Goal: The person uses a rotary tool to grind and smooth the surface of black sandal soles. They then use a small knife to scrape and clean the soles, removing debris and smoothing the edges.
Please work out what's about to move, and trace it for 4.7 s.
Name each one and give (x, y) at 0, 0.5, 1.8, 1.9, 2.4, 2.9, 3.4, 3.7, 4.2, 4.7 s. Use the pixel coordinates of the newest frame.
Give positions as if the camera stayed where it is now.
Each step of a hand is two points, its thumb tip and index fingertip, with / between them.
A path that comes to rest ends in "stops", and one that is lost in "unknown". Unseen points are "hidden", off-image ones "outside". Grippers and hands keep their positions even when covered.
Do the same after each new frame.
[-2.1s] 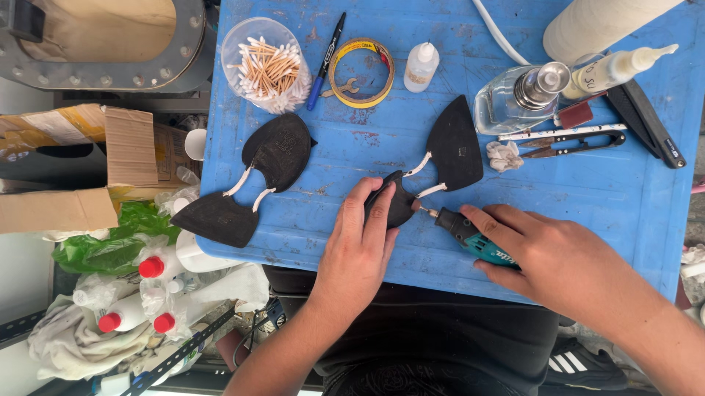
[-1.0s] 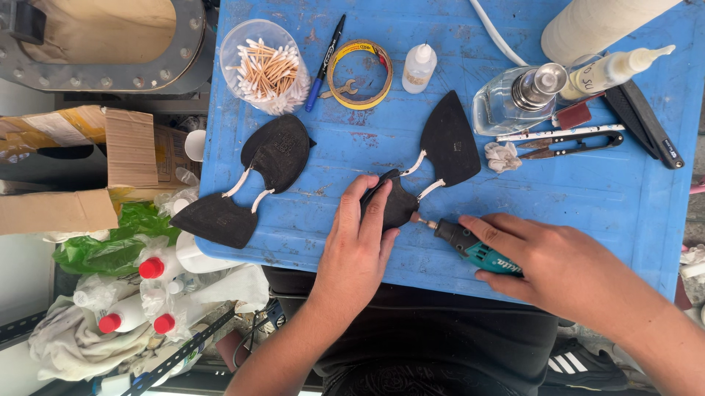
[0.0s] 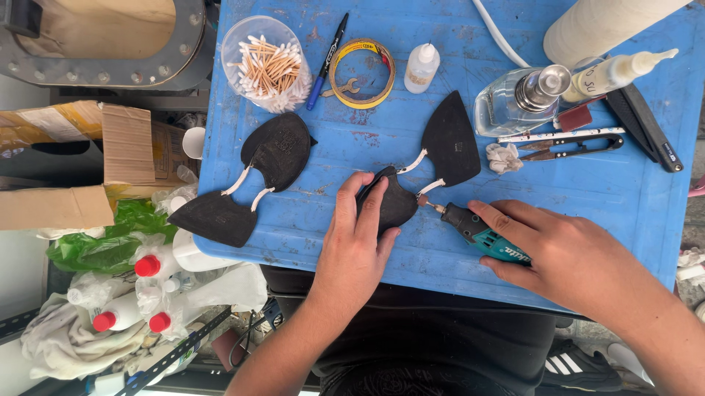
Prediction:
teal rotary tool: (496, 240) (479, 255) (522, 251) (524, 256) (511, 250) (501, 266) (505, 267) (504, 272) (497, 277) (512, 270)
left hand: (400, 233)/(383, 179) (403, 235)/(381, 183) (392, 225)/(389, 211) (393, 225)/(396, 206) (406, 217)/(409, 202) (403, 219)/(407, 202) (401, 219)/(408, 201) (401, 218)/(408, 202) (401, 218)/(407, 204) (387, 212)/(393, 197)
right hand: (487, 271)/(471, 205) (472, 280)/(456, 217) (508, 284)/(495, 208) (507, 284)/(496, 210) (502, 277)/(490, 214) (497, 294)/(469, 226) (500, 296)/(470, 225) (503, 304)/(468, 231) (499, 306)/(469, 238) (504, 303)/(482, 231)

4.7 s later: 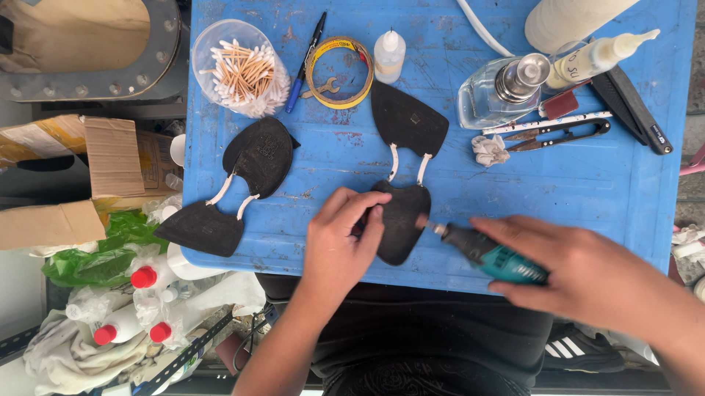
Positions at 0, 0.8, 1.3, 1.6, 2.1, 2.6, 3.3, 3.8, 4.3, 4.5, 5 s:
teal rotary tool: (507, 262) (467, 210) (465, 215) (419, 236) (314, 202) (311, 171) (302, 162) (300, 178) stops
black two-piece sole with white links: (408, 171) (403, 164) (403, 164) (403, 164) (399, 165) (408, 218) (409, 234) (427, 228) (430, 233) (426, 230) (438, 237)
left hand: (378, 210)/(383, 195) (472, 305)/(442, 223) (477, 313)/(435, 228) (439, 309)/(388, 211) (328, 257)/(280, 191) (328, 219)/(282, 164) (338, 207)/(301, 166) (442, 209)/(424, 159) (437, 188)/(431, 180) (429, 180)/(425, 181) (435, 194)/(437, 185)
right hand: (501, 295)/(476, 223) (469, 212)/(449, 161) (473, 217)/(449, 164) (477, 226)/(437, 185) (408, 228)/(408, 177) (419, 259)/(408, 235) (449, 211)/(441, 202) (452, 208)/(439, 192) (455, 199)/(440, 201) (452, 210)/(440, 205) (462, 191)/(453, 207)

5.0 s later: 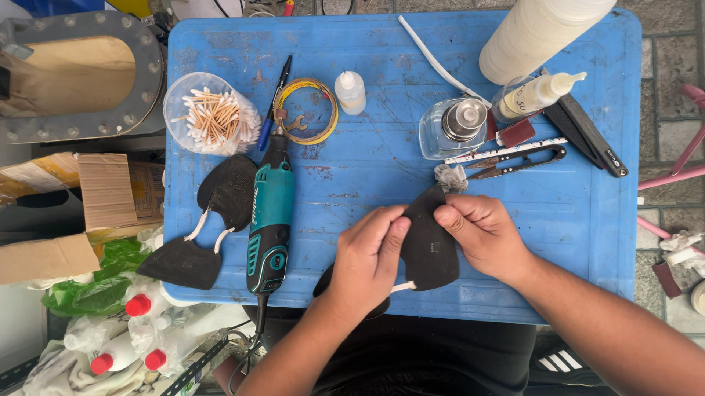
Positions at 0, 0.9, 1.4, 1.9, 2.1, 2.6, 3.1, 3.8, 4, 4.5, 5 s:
black two-piece sole with white links: (413, 262) (404, 263) (427, 267) (440, 245) (432, 262) (437, 252) (437, 277) (413, 255) (413, 246) (411, 252) (411, 252)
left hand: (408, 220)/(410, 211) (394, 213)/(403, 226) (417, 249)/(431, 210) (373, 263)/(365, 234) (359, 240)/(360, 227) (387, 207)/(390, 170) (405, 189)/(407, 193) (372, 186)/(373, 168) (370, 229)/(364, 230) (396, 374)/(409, 370) outside
right hand: (440, 212)/(433, 228) (441, 266)/(425, 224) (459, 195)/(450, 211) (526, 164)/(505, 178) (502, 167)/(496, 164) (445, 232)/(413, 212) (446, 230)/(437, 221) (429, 230)/(428, 207) (423, 227)/(419, 204) (514, 223)/(519, 207) (522, 182)/(529, 176)

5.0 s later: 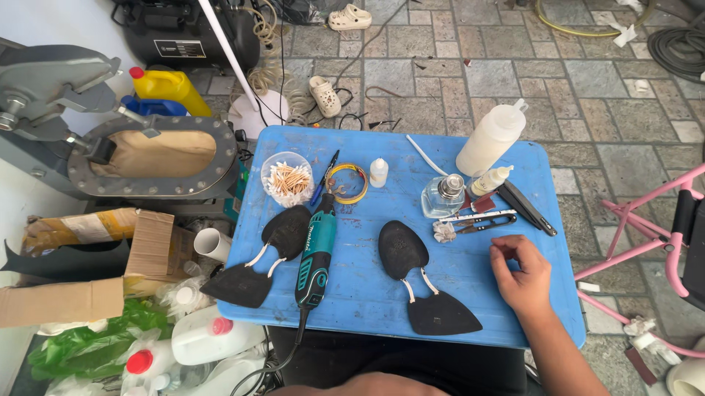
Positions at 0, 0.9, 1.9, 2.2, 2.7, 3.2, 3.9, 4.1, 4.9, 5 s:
crumpled whitish cloth wad: (444, 232) (454, 189) (446, 186) (447, 187) (445, 189) (405, 250) (407, 266) (398, 246) (402, 271) (396, 251)
left hand: outside (396, 301)/(379, 256) (396, 298)/(373, 250) (382, 262)/(367, 231) (375, 267)/(384, 237) (404, 297)/(386, 236) (415, 304)/(387, 239) (416, 305)/(386, 238) stops
right hand: (494, 248)/(499, 243) (459, 206)/(464, 190) (452, 200)/(449, 191) (453, 198)/(448, 184) (452, 197)/(446, 184) (411, 260)/(405, 245) (412, 272)/(411, 262) (406, 255)/(404, 246) (409, 282)/(405, 271) (404, 262)/(401, 252)

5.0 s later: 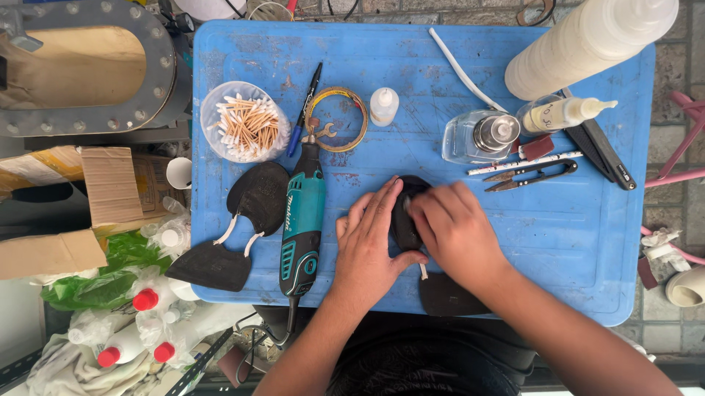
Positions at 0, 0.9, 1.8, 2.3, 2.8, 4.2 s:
crumpled whitish cloth wad: (408, 204) (428, 200) (411, 218) (407, 234) (415, 213) (565, 209)
black thread snips: (531, 175) (531, 175) (531, 175) (531, 175) (531, 175) (472, 221)
left hand: (427, 267)/(396, 182) (432, 262)/(391, 179) (404, 253)/(395, 180) (401, 248)/(390, 179) (393, 248)/(387, 182) (413, 254)/(398, 188)
right hand: (416, 215)/(414, 204) (434, 207)/(437, 199) (414, 227)/(413, 214) (416, 240)/(408, 226) (410, 225)/(413, 209) (474, 237)/(462, 213)

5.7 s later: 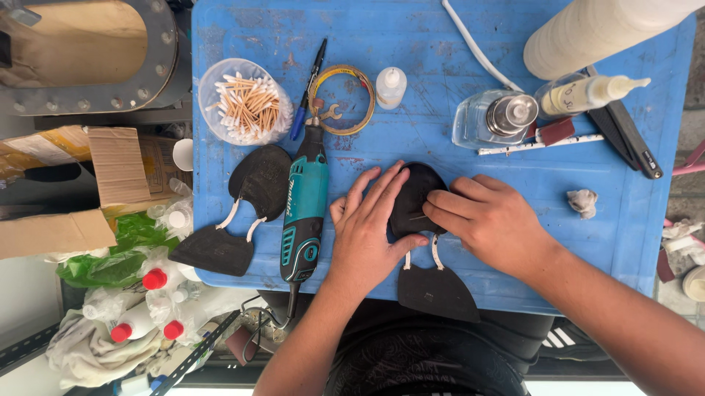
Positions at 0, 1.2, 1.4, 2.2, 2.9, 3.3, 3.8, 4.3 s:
black thread snips: (446, 215) (460, 205) (459, 216) (473, 233) (459, 227) (464, 221) (457, 227) (470, 223)
left hand: (428, 249)/(403, 171) (425, 227)/(395, 179) (433, 220)/(424, 213) (389, 234)/(388, 229) (400, 224)/(401, 219) (402, 223)/(402, 221) (414, 226)/(414, 223) (423, 232)/(400, 177)
right hand: (451, 227)/(424, 207) (448, 210)/(444, 199) (448, 224)/(442, 215) (559, 216)/(607, 200) (467, 237)/(470, 209) (475, 230)/(497, 184) (458, 239)/(464, 203) (438, 225)/(429, 209)

